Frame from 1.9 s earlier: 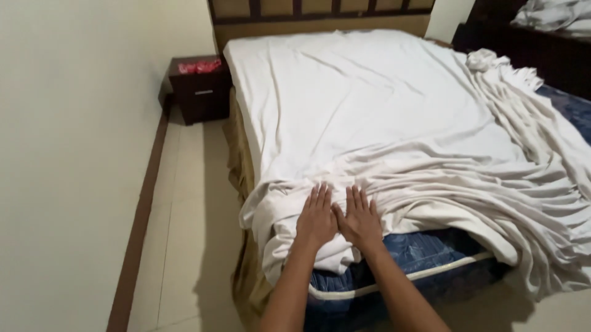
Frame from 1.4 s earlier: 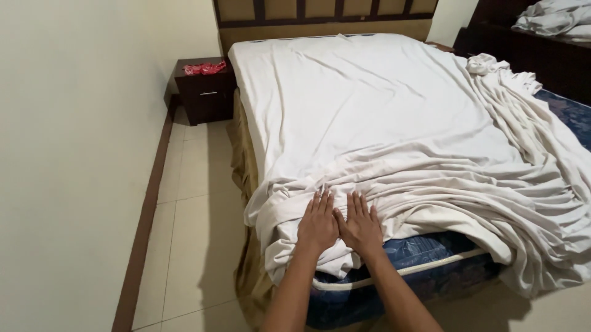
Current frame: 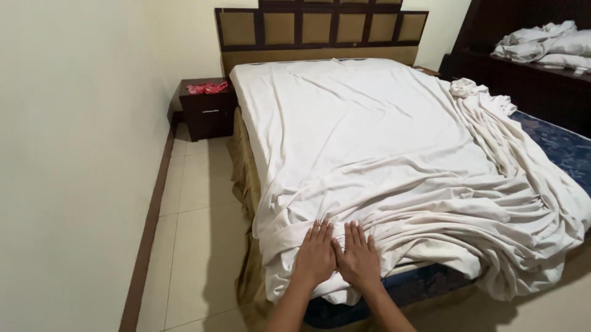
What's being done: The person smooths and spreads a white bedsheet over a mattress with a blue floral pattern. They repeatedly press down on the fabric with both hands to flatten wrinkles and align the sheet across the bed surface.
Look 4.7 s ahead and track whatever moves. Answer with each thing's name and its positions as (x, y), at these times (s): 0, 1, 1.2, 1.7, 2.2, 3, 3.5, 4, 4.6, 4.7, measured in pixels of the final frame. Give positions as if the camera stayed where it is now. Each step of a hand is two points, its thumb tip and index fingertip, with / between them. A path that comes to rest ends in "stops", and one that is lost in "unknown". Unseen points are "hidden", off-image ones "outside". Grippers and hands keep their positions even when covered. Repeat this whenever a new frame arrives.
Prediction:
white bedsheet: (383, 166) (383, 169) (380, 167) (384, 171) (380, 168) (376, 171) (380, 170) (375, 172) stops
left hand: (333, 247)/(329, 226) (336, 223)/(331, 207) (336, 225)/(331, 207) (338, 230)/(336, 212) (339, 235)/(338, 216) (337, 231)/(337, 215) (333, 216)/(324, 199) (339, 216)/(330, 197) (345, 212)/(338, 197) (340, 200)/(335, 187)
right hand: (334, 248)/(343, 226) (338, 224)/(346, 206) (337, 223)/(347, 206) (341, 229)/(352, 211) (342, 234)/(352, 215) (342, 227)/(355, 210) (337, 214)/(347, 196) (342, 219)/(349, 200) (350, 211)/(357, 195) (352, 204)/(360, 188)

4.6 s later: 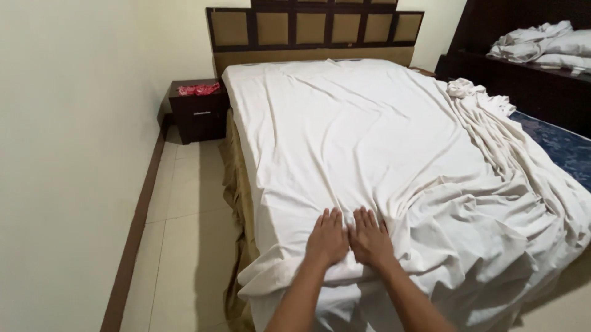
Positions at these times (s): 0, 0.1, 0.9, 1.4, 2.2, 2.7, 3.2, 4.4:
white bedsheet: (374, 183) (374, 180) (354, 132) stops
left hand: (345, 228)/(337, 211) (339, 216)/(334, 200) (417, 101)/(396, 87) (489, 53)/(463, 46) (589, 25)/(562, 20) (574, 31)/(549, 25) (581, 26)/(556, 23) (514, 51)/(492, 49)
right hand: (350, 226)/(358, 208) (352, 219)/(361, 201) (485, 101)/(495, 81) (558, 30)/(569, 12) outside outside outside (549, 37)/(537, 32)

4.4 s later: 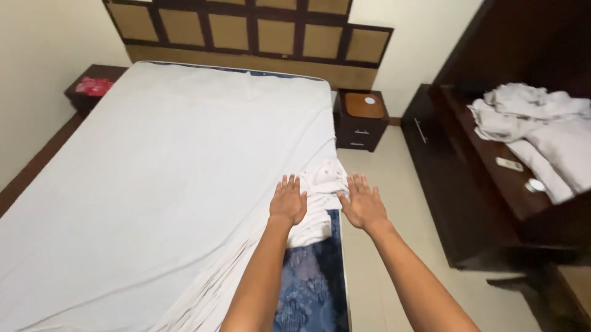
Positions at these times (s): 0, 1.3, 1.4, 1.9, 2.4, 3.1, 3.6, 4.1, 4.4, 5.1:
white bedsheet: (185, 198) (215, 204) (214, 207) (214, 206) (206, 208) (201, 199) (194, 178) stops
left hand: (304, 193)/(296, 177) (300, 206)/(289, 195) (300, 203)/(289, 192) (302, 206)/(292, 194) (295, 208)/(286, 197) (291, 197)/(283, 185) (283, 183)/(279, 171) (283, 186)/(281, 175) (285, 188)/(282, 178) (286, 191)/(282, 180)
right hand: (338, 196)/(350, 177) (303, 200)/(302, 185) (303, 202)/(303, 186) (305, 204)/(305, 188) (299, 205)/(301, 189) (294, 195)/(296, 181) (290, 179)/(288, 171) (291, 183)/(289, 174) stops

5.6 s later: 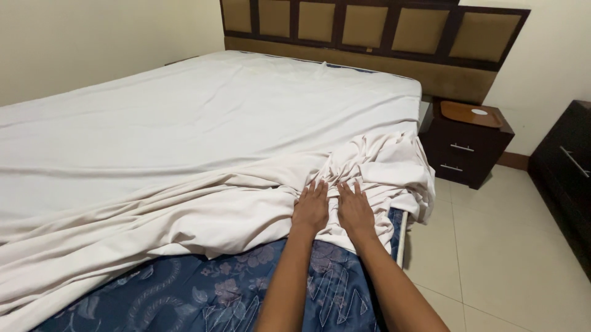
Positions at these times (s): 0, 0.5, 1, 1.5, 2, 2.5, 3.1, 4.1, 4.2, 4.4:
left hand: (328, 199)/(325, 184) (329, 202)/(327, 186) (331, 207)/(329, 191) (331, 214)/(327, 198) (329, 221)/(328, 205) (331, 226)/(328, 210) (332, 231)/(329, 214) (333, 236)/(331, 217) stops
right hand: (340, 198)/(340, 184) (341, 201)/(342, 187) (343, 206)/(344, 192) (344, 214)/(344, 200) (342, 221)/(344, 207) (343, 226)/(344, 212) (344, 230)/(345, 215) (346, 236)/(347, 220) stops

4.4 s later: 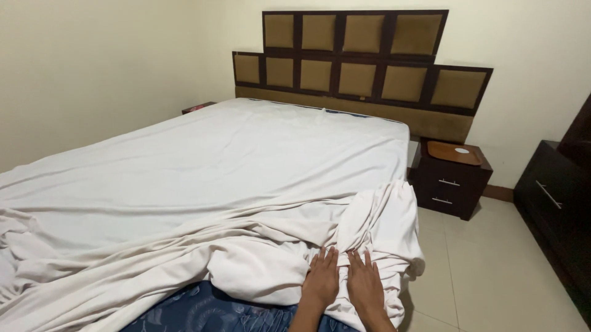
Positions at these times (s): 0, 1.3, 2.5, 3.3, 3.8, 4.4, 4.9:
white bedsheet: (226, 203) (225, 206) (222, 209) (224, 210) (223, 212) (223, 212) (222, 217)
left hand: (338, 269)/(335, 251) (341, 281)/(337, 260) (342, 289)/(338, 269) (341, 296)/(338, 274) (337, 302)/(335, 278) (337, 309)/(334, 285) (302, 238)/(301, 221)
right hand: (349, 267)/(350, 253) (352, 278)/(353, 262) (354, 286)/(354, 269) (354, 293)/(354, 275) (352, 299)/(351, 280) (351, 306)/(350, 287) (307, 246)/(309, 229)

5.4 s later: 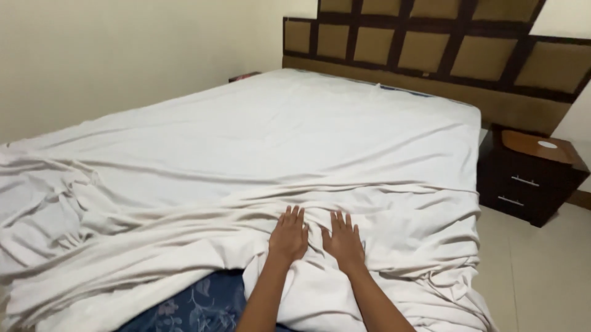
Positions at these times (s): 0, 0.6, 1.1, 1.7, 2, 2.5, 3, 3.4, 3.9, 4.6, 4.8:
left hand: (307, 226)/(301, 208) (310, 221)/(304, 201) (312, 228)/(305, 209) (313, 230)/(306, 212) (314, 238)/(306, 219) (313, 248)/(305, 228) (314, 252)/(305, 232) (314, 254)/(305, 233) (316, 259)/(305, 238) (313, 228)/(306, 209) (314, 231)/(305, 210)
right hand: (323, 227)/(335, 208) (325, 222)/(335, 203) (327, 229)/(337, 210) (327, 230)/(337, 210) (329, 236)/(339, 216) (328, 245)/(337, 224) (327, 249)/(336, 228) (329, 251)/(338, 230) (330, 255)/(339, 233) (327, 224)/(338, 207) (326, 229)/(338, 210)

